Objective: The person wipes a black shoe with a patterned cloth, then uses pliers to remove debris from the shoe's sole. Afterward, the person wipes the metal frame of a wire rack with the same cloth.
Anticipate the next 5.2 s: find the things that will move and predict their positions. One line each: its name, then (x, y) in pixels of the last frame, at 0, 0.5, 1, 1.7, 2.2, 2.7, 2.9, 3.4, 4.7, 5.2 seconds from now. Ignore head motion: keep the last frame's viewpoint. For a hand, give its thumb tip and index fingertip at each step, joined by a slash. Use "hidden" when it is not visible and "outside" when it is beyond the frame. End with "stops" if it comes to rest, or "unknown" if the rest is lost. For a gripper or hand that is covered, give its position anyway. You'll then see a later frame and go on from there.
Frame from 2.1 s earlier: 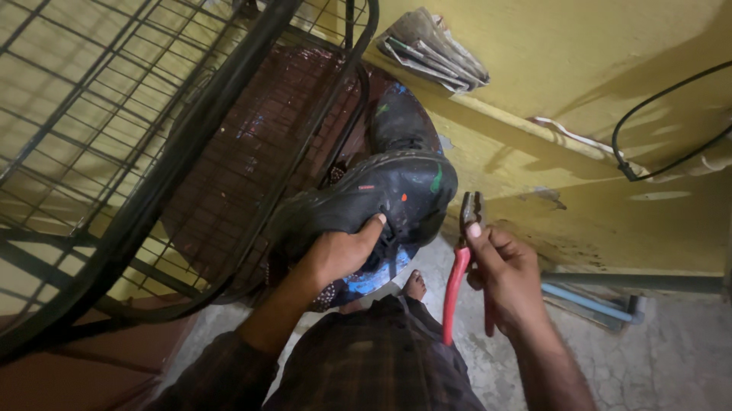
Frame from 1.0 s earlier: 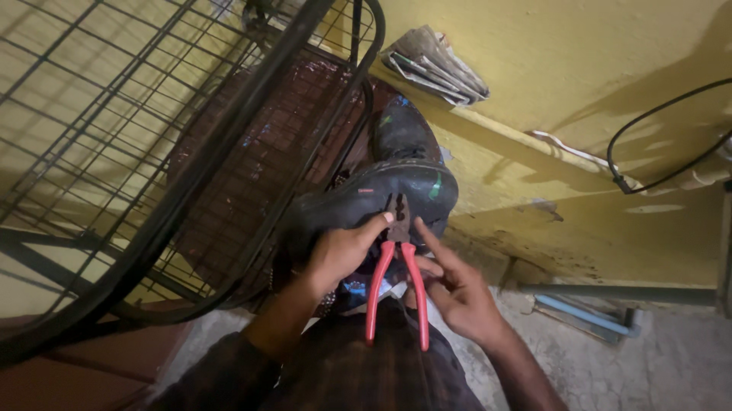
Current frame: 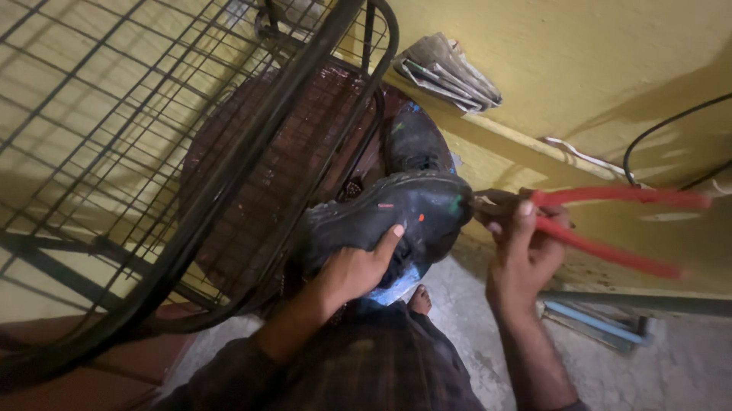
red-handled pliers: (549, 213) (533, 184) (527, 175) (525, 188) (523, 188) (525, 188) (524, 187) (538, 160) (518, 170) (516, 171)
left hand: (400, 229)/(392, 216) (398, 238)/(393, 213) (395, 240)/(392, 219) (393, 241)/(389, 224) (392, 241)/(393, 220) (395, 236)/(393, 217) (395, 233)/(393, 216) (389, 222)/(388, 210) (434, 227)/(417, 151) (435, 224)/(433, 150)
right hand: (525, 207)/(527, 195) (504, 182)/(521, 173) (492, 179)/(504, 175) (489, 190)/(502, 187) (491, 190)/(502, 187) (489, 187)/(503, 182) (489, 187)/(504, 182) (501, 161)/(515, 155) (480, 169)/(488, 173) (481, 169)/(485, 173)

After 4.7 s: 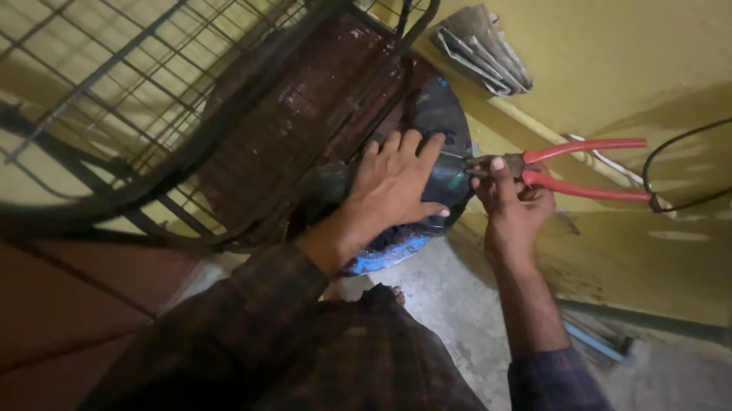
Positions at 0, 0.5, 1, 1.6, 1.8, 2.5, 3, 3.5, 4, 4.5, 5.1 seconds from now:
red-handled pliers: (538, 168) (535, 168) (531, 169) (534, 161) (529, 178) (526, 200) (527, 191) (530, 181) (527, 193) (525, 201) (526, 184)
left hand: (442, 213)/(438, 133) (443, 210)/(454, 135) (441, 208)/(451, 136) (441, 209)/(451, 136) (438, 210)/(449, 135) stops
right hand: (499, 161)/(506, 167) (499, 161)/(503, 166) (495, 166)/(503, 168) (501, 154)/(505, 158) (496, 167)/(502, 169) (486, 190)/(508, 181) (493, 178)/(507, 176) (496, 168)/(511, 166) (494, 178)/(509, 176) (489, 184)/(512, 178) (490, 172)/(501, 172)

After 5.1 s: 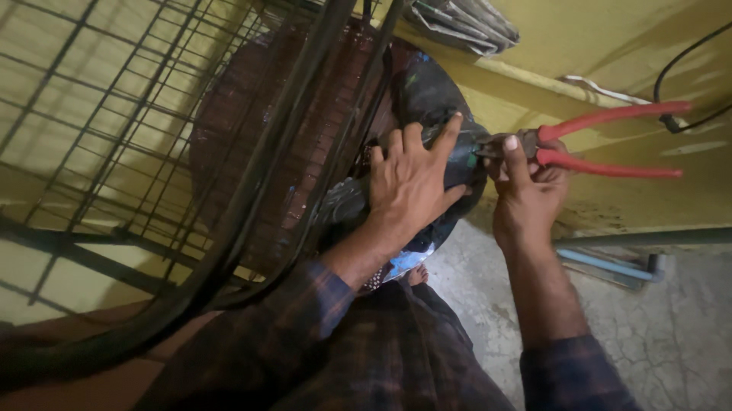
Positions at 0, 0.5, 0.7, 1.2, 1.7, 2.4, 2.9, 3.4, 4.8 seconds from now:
red-handled pliers: (554, 146) (550, 133) (553, 125) (548, 149) (553, 125) (554, 138) (546, 132) (541, 141) (557, 134)
right hand: (511, 142)/(523, 139) (508, 130)/(523, 136) (511, 122)/(521, 125) (506, 146)/(524, 136) (511, 124)/(525, 118) (508, 138)/(525, 129) (499, 134)/(517, 125) (494, 141)/(519, 127) (517, 131)/(526, 131)

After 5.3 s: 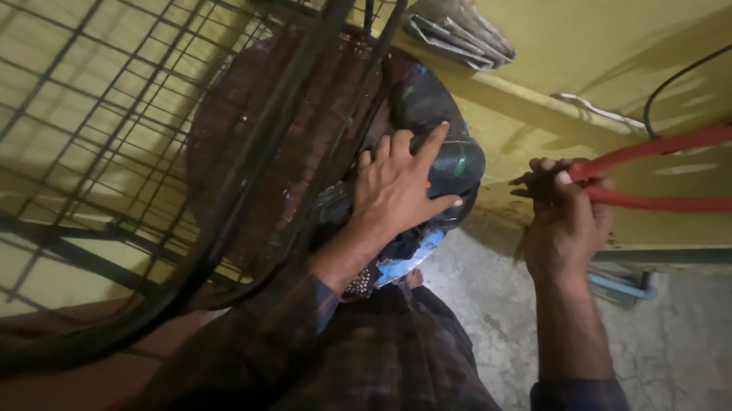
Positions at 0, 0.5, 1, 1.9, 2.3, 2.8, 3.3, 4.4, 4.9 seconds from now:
red-handled pliers: (595, 183) (590, 176) (544, 163) (458, 187) (469, 144) (585, 88) (541, 73) (544, 86) (504, 73)
black shoe with orange and green paint spots: (400, 188) (412, 183) (429, 180) (406, 199) (431, 189) (429, 181) (425, 182) (419, 189) (402, 198)
left hand: (453, 205)/(442, 123) (460, 198)/(445, 117) (468, 197)/(452, 117) (460, 169)/(456, 137) (469, 175)/(452, 107) (443, 179)/(433, 134) (444, 182)/(431, 137) (381, 228)/(372, 226) (370, 232)/(357, 244)
right hand: (566, 177)/(574, 162) (671, 143)/(611, 145) (572, 145)/(550, 132) (514, 185)/(479, 152) (560, 142)/(555, 117) (628, 81)/(640, 73) (570, 60)/(586, 48) (572, 100)/(612, 70) (517, 77)/(533, 74)

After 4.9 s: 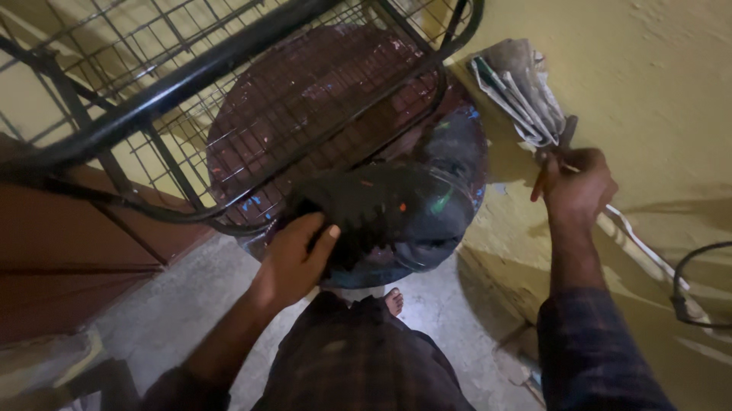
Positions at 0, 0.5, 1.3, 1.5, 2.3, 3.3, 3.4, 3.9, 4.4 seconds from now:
black shoe with orange and green paint spots: (380, 212) (383, 204) (444, 215) (460, 232) (239, 283) (333, 226) (337, 222) (334, 218) (331, 232)
black shoe with faint paint marks: (454, 151) (454, 151) (454, 151) (454, 151) (454, 151) (438, 179) (438, 179) (440, 177) (433, 195)
left hand: (335, 228)/(321, 234) (353, 219)/(356, 206) (382, 225)/(401, 211) (402, 242)/(417, 232) (189, 322)/(228, 293) (321, 252)/(327, 240) (326, 244)/(330, 237) (356, 244)/(365, 238) (299, 291)/(319, 276)
right hand: (551, 157)/(567, 160) (511, 198)/(510, 201) (486, 260)/(489, 223) (497, 280)/(503, 232) (363, 294)/(382, 266) (387, 258)/(411, 230) (388, 256)/(411, 232) (386, 254)/(401, 224) (370, 275)/(387, 251)

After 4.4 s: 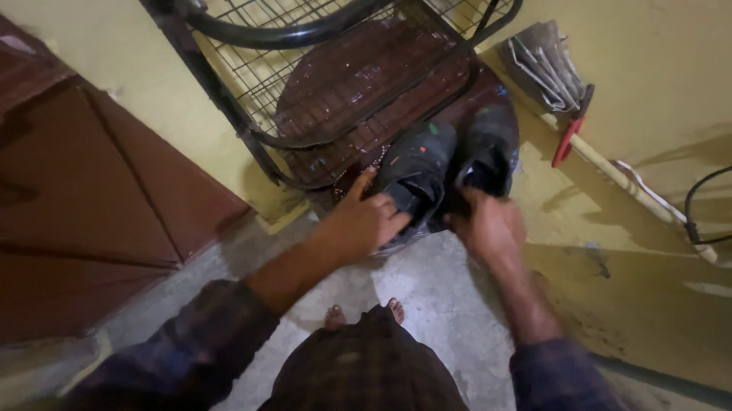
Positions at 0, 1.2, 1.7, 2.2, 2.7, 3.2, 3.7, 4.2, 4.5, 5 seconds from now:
black shoe with orange and green paint spots: (412, 180) (398, 188) (404, 188) (403, 184) (425, 184) (454, 157) (479, 133) (470, 138) (467, 129) (467, 118)
black shoe with faint paint marks: (485, 158) (463, 199) (467, 197) (467, 190) (488, 198) (510, 170) (529, 155) (526, 141) (523, 144) (517, 139)
maroon patterned cloth: (357, 180) (357, 180) (357, 180) (357, 180) (357, 180) (386, 182) (400, 198) (340, 186) (354, 192) (385, 167)
left hand: (383, 239)/(400, 224) (372, 250)/(388, 237) (372, 259)/(390, 235) (371, 241)/(384, 226) (370, 259)/(376, 196) (387, 226)/(394, 176) (376, 218)/(375, 198) (329, 207)/(327, 194) (346, 209)/(348, 185) (373, 184)/(364, 150)
right hand: (448, 221)/(462, 199) (417, 228)/(431, 233) (413, 213)/(452, 218) (420, 209)/(444, 212) (439, 213)/(458, 228) (478, 178)/(493, 197) (516, 151)/(515, 159) (491, 155)/(509, 158) (479, 147)/(503, 151) (468, 150)/(491, 151)

